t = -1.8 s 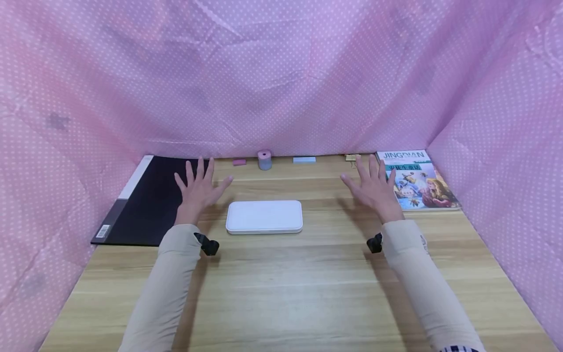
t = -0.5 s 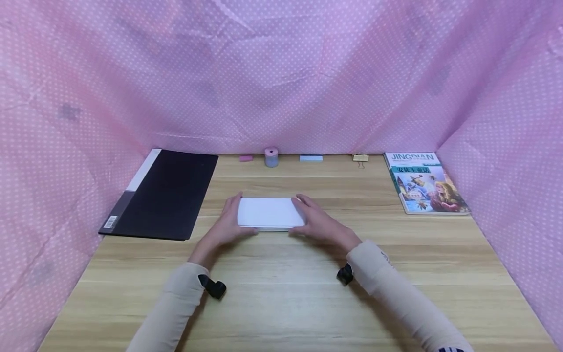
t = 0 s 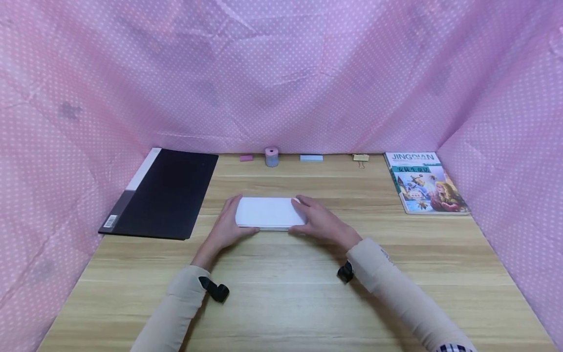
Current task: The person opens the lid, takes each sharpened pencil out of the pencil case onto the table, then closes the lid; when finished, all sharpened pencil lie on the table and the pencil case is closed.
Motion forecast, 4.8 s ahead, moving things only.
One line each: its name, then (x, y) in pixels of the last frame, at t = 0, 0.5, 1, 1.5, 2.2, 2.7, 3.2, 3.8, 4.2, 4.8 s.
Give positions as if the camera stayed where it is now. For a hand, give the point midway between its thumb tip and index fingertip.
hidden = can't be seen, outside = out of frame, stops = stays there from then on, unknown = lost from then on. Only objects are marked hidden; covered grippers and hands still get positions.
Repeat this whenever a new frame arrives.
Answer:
white hinged pencil case: (271, 213) (272, 213) (272, 213) (271, 212) (273, 200) stops
pink-red striped pencil: hidden hidden hidden hidden (274, 206) (274, 206) (274, 207) (274, 206) (290, 199) (342, 201)
right hand: (288, 216) (288, 216) (288, 214) (291, 207) (305, 182) (284, 199) (283, 210) (282, 212) (304, 201) (353, 205)

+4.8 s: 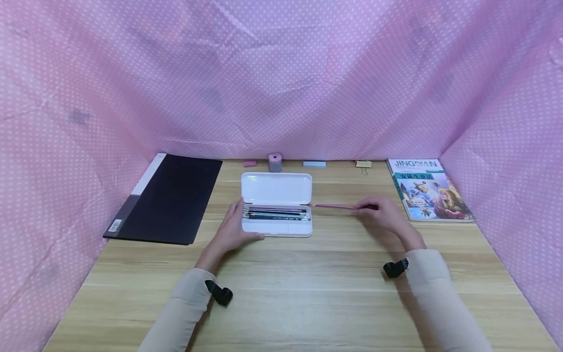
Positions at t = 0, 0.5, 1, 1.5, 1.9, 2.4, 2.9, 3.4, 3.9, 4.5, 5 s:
teal striped pencil: (277, 218) (277, 218) (277, 218) (277, 218) (277, 218) (279, 220) (304, 208) (352, 217) (353, 222) stops
right hand: (356, 211) (361, 213) (356, 209) (303, 209) (289, 217) (288, 220) (315, 210) (361, 220) (364, 224) (360, 219) (307, 215)

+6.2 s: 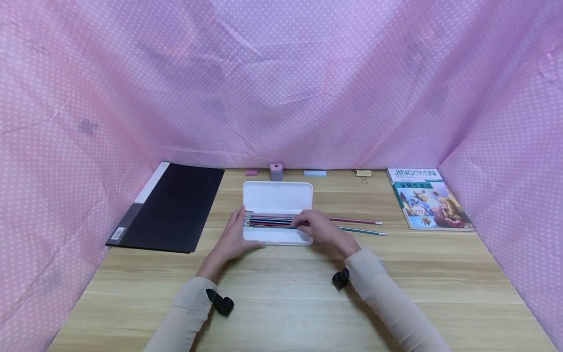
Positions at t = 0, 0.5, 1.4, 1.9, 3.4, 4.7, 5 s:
black striped pencil: (279, 227) (315, 219) (359, 238) stops
dark blue striped pencil: hidden hidden (277, 222) (277, 222) (278, 222) (314, 223) (337, 231)
right hand: (293, 229) (328, 223) (379, 243) (377, 243) (288, 227) (326, 227) (354, 238)

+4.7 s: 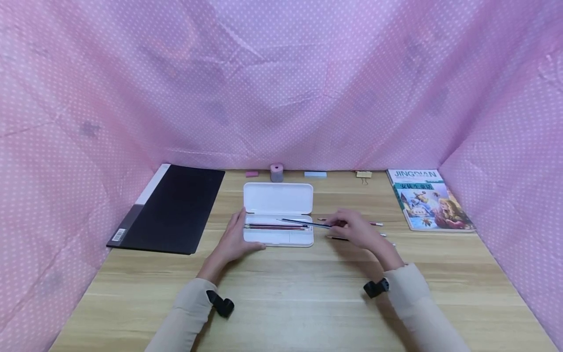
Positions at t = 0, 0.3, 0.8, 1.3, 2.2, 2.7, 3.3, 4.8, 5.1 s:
dark blue striped pencil: (314, 224) (338, 232) (362, 251) stops
dark red pencil: (276, 227) (276, 227) (276, 227) (276, 227) (276, 227) (277, 227) (278, 227) (364, 264) (366, 264)
right hand: (327, 229) (354, 239) (381, 256) (381, 255) (328, 225) (291, 231) (291, 231) (383, 269) (384, 269)

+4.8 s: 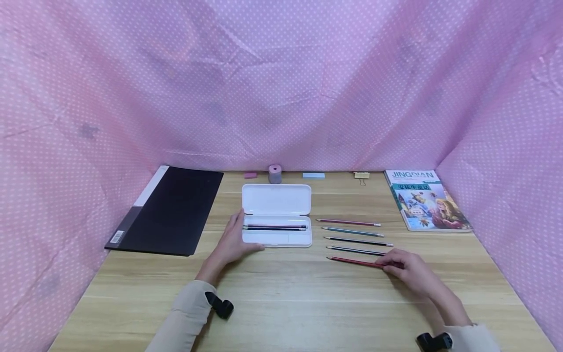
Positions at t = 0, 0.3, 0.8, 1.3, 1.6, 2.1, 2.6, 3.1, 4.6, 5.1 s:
pink striped pencil with dark eraser: (276, 226) (276, 226) (276, 226) (276, 226) (276, 226) (276, 226) (275, 229) (277, 229) (370, 275) (372, 279)
right hand: (381, 268) (382, 268) (382, 264) (331, 233) (297, 229) (285, 229) (287, 232) (287, 232) (386, 280) (388, 284)

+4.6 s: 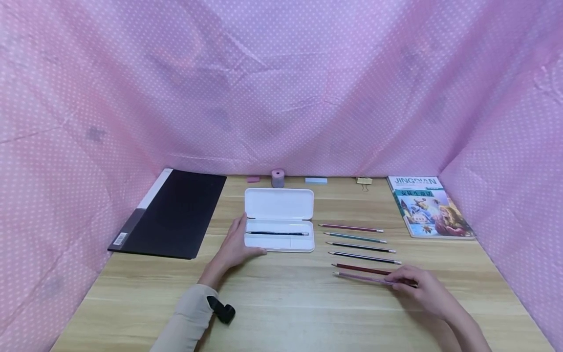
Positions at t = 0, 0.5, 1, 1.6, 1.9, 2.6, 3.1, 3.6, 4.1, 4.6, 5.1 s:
navy striped pencil: (278, 234) (278, 234) (278, 234) (278, 234) (278, 234) (278, 233) (284, 232) (330, 246) (366, 291) (376, 297) (376, 293)
right hand: (389, 287) (391, 290) (390, 290) (358, 249) (306, 238) (290, 234) (299, 234) (348, 250) (384, 297) (395, 304) (394, 300)

